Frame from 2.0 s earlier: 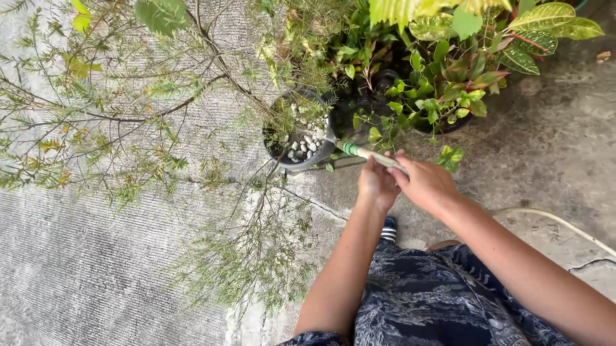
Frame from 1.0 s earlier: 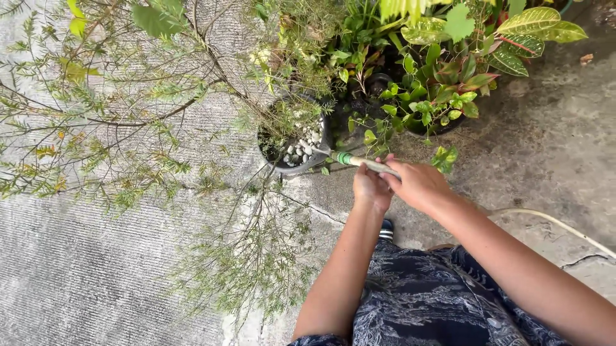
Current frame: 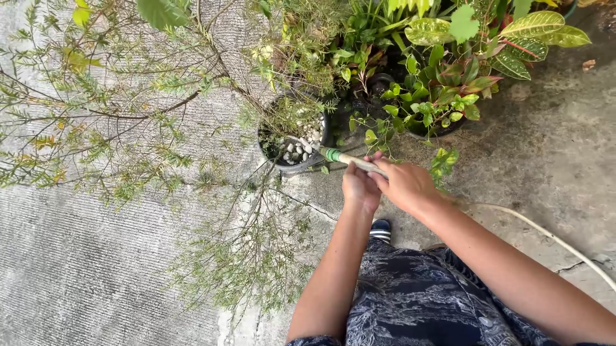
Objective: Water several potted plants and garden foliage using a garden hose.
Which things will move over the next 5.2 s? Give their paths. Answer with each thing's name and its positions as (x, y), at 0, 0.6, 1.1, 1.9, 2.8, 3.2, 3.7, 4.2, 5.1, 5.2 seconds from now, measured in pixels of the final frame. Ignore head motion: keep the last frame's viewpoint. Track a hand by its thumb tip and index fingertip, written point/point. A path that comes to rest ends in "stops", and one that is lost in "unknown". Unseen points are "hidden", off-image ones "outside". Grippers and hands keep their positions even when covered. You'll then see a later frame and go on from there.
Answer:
beige garden hose with green nozzle: (362, 163) (349, 165) (343, 163) (349, 163) (350, 162) (353, 163) stops
left hand: (350, 163)/(367, 159) (337, 165)/(352, 161) (333, 164)/(347, 160) (338, 164)/(353, 160) (338, 162)/(353, 159) (340, 163)/(355, 160) (344, 163)/(359, 161) stops
right hand: (372, 175)/(373, 164) (360, 175)/(361, 168) (358, 174)/(360, 170) (360, 175)/(366, 169) (360, 174)/(365, 169) (361, 174)/(368, 171) stops

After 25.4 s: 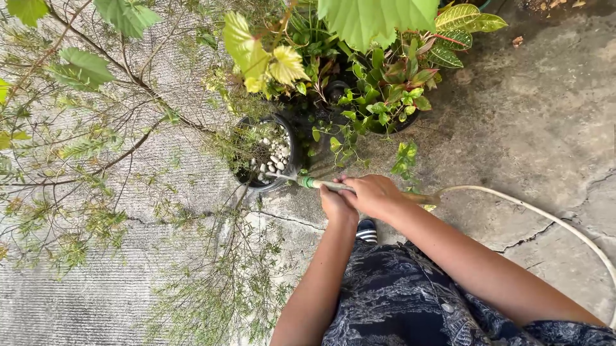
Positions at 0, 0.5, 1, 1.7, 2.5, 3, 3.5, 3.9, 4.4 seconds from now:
beige garden hose with green nozzle: (334, 185) (335, 181) (335, 174) (336, 173) (332, 177) (332, 180) (334, 181) (341, 180) (401, 159)
left hand: (320, 186)/(334, 181) (322, 181)/(336, 177) (322, 173)/(336, 170) (321, 172)/(335, 168) (318, 177)/(334, 174) (318, 180)/(333, 176) (320, 182)/(334, 178) (327, 179)/(341, 176) (386, 151)/(406, 157)
right hand: (343, 192)/(344, 186) (343, 188)/(348, 182) (343, 184)/(347, 176) (344, 183)/(348, 178) (343, 187)/(345, 181) (343, 189)/(343, 180) (344, 190)/(345, 181) (350, 189)/(352, 180) (413, 178)/(418, 165)

